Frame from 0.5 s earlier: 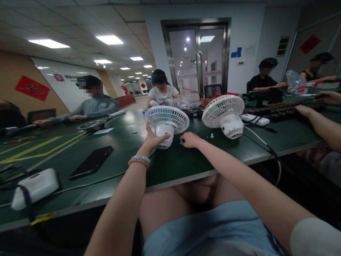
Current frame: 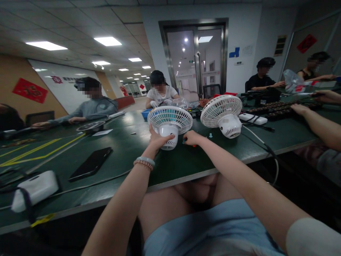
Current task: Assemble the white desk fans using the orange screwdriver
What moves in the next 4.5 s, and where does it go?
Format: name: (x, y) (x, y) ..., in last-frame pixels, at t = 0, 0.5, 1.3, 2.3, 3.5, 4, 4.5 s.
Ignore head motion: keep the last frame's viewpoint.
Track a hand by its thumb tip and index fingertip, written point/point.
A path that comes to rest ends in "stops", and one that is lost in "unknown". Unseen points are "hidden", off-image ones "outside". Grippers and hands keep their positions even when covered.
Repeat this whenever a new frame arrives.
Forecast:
small teal plastic knob: (185, 139) (186, 138) hidden (181, 134) (177, 133) stops
right hand: (185, 143)/(183, 142) (186, 144)/(185, 143) (185, 140)/(183, 140) (182, 137)/(180, 135) stops

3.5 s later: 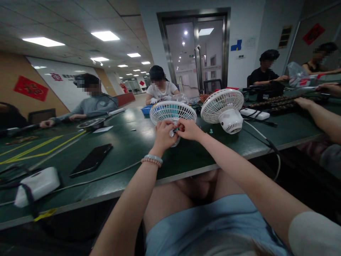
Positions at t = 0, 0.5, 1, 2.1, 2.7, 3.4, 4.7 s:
right hand: (179, 132)/(177, 129) (176, 132)/(178, 129) (178, 133)/(179, 129) (180, 132)/(179, 129) (178, 133)/(178, 130) (178, 132)/(178, 129) (126, 144)/(133, 141)

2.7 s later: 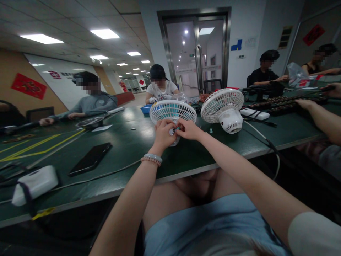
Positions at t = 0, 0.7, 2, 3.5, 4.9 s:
right hand: (177, 132)/(178, 129) (177, 131)/(178, 128) (126, 142)/(133, 139) (81, 173)/(107, 151) (77, 175)/(109, 151)

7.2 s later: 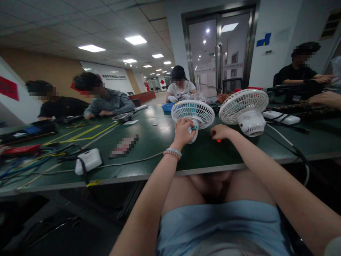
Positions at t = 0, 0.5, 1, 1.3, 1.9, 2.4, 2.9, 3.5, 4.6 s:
orange and black screwdriver: (218, 139) (214, 128) (212, 132) (211, 133) hidden hidden hidden hidden hidden
right hand: (214, 139)/(212, 136) (210, 128)/(211, 128) (209, 138)/(212, 136) (210, 138)/(212, 136) (207, 133)/(204, 134) (204, 127)/(203, 127) (199, 126)/(198, 126) (199, 126)/(198, 127) (197, 126)/(199, 129)

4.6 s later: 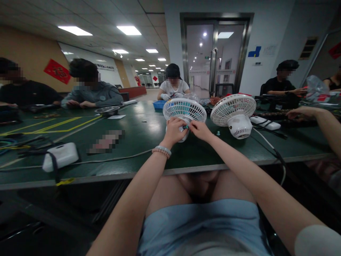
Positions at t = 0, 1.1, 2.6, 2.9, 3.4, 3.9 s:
right hand: (189, 126)/(190, 129) (200, 137)/(201, 129) (218, 109)/(219, 103) stops

